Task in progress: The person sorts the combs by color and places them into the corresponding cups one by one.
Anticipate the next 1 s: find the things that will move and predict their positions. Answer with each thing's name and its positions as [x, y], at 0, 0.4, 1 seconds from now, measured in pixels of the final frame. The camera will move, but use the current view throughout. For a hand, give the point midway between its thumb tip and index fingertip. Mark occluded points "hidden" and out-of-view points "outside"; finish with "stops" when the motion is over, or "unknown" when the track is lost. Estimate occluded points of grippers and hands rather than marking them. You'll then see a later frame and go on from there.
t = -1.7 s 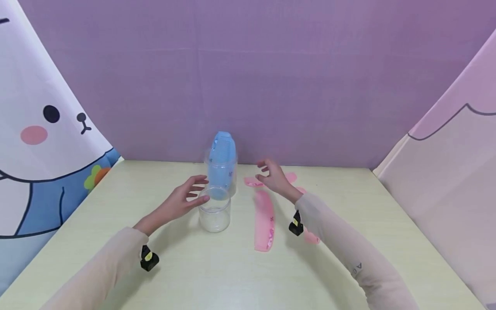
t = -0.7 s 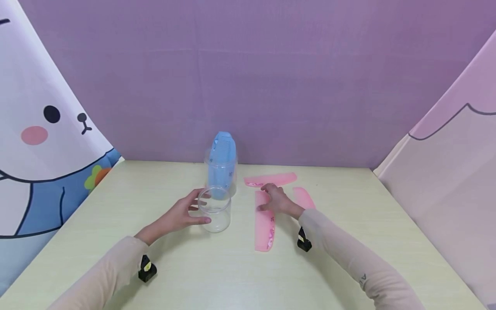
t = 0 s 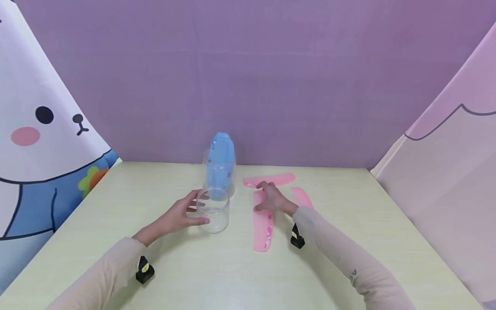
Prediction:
right hand: [254, 199] [256, 196] [262, 183]

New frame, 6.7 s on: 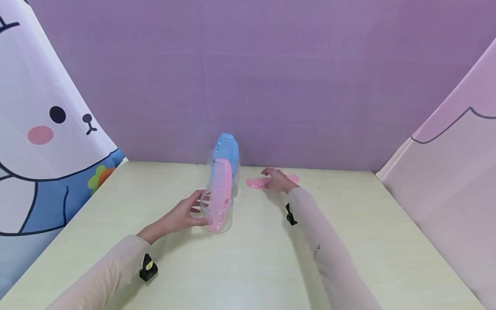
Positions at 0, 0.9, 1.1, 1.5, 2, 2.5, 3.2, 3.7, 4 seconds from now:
pink comb: [272, 182] [272, 182] [272, 182] [272, 181] [273, 181] [275, 181] [268, 175] [269, 171] [266, 172]
right hand: [261, 181] [263, 181] [262, 181] [261, 180] [262, 179] [265, 178] [264, 169] [266, 160] [265, 161]

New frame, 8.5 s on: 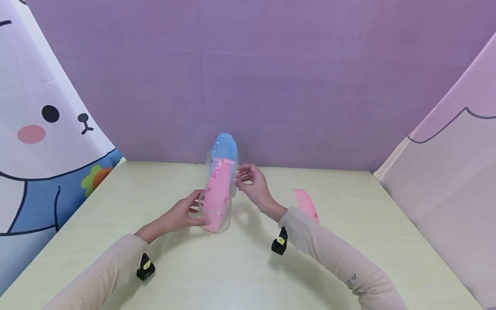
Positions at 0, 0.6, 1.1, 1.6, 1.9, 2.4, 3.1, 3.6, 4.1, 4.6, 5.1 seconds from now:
pink comb: [309, 212] [309, 212] [309, 212] [309, 212] [309, 212] [312, 218] [312, 218] [310, 215] [310, 211] [304, 196] [294, 186]
right hand: [235, 176] [258, 181] [283, 185] [301, 190] [303, 195] [300, 197] [301, 196] [305, 191] [306, 185] [304, 171] [296, 161]

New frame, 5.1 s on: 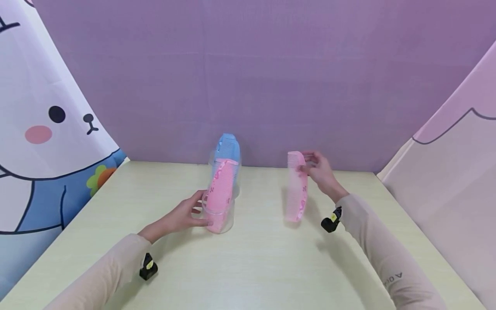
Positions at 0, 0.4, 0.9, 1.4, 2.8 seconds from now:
pink comb: [297, 187] [285, 180] [272, 169] [259, 156] [226, 183]
right hand: [299, 162] [290, 155] [279, 145] [269, 131] [234, 162]

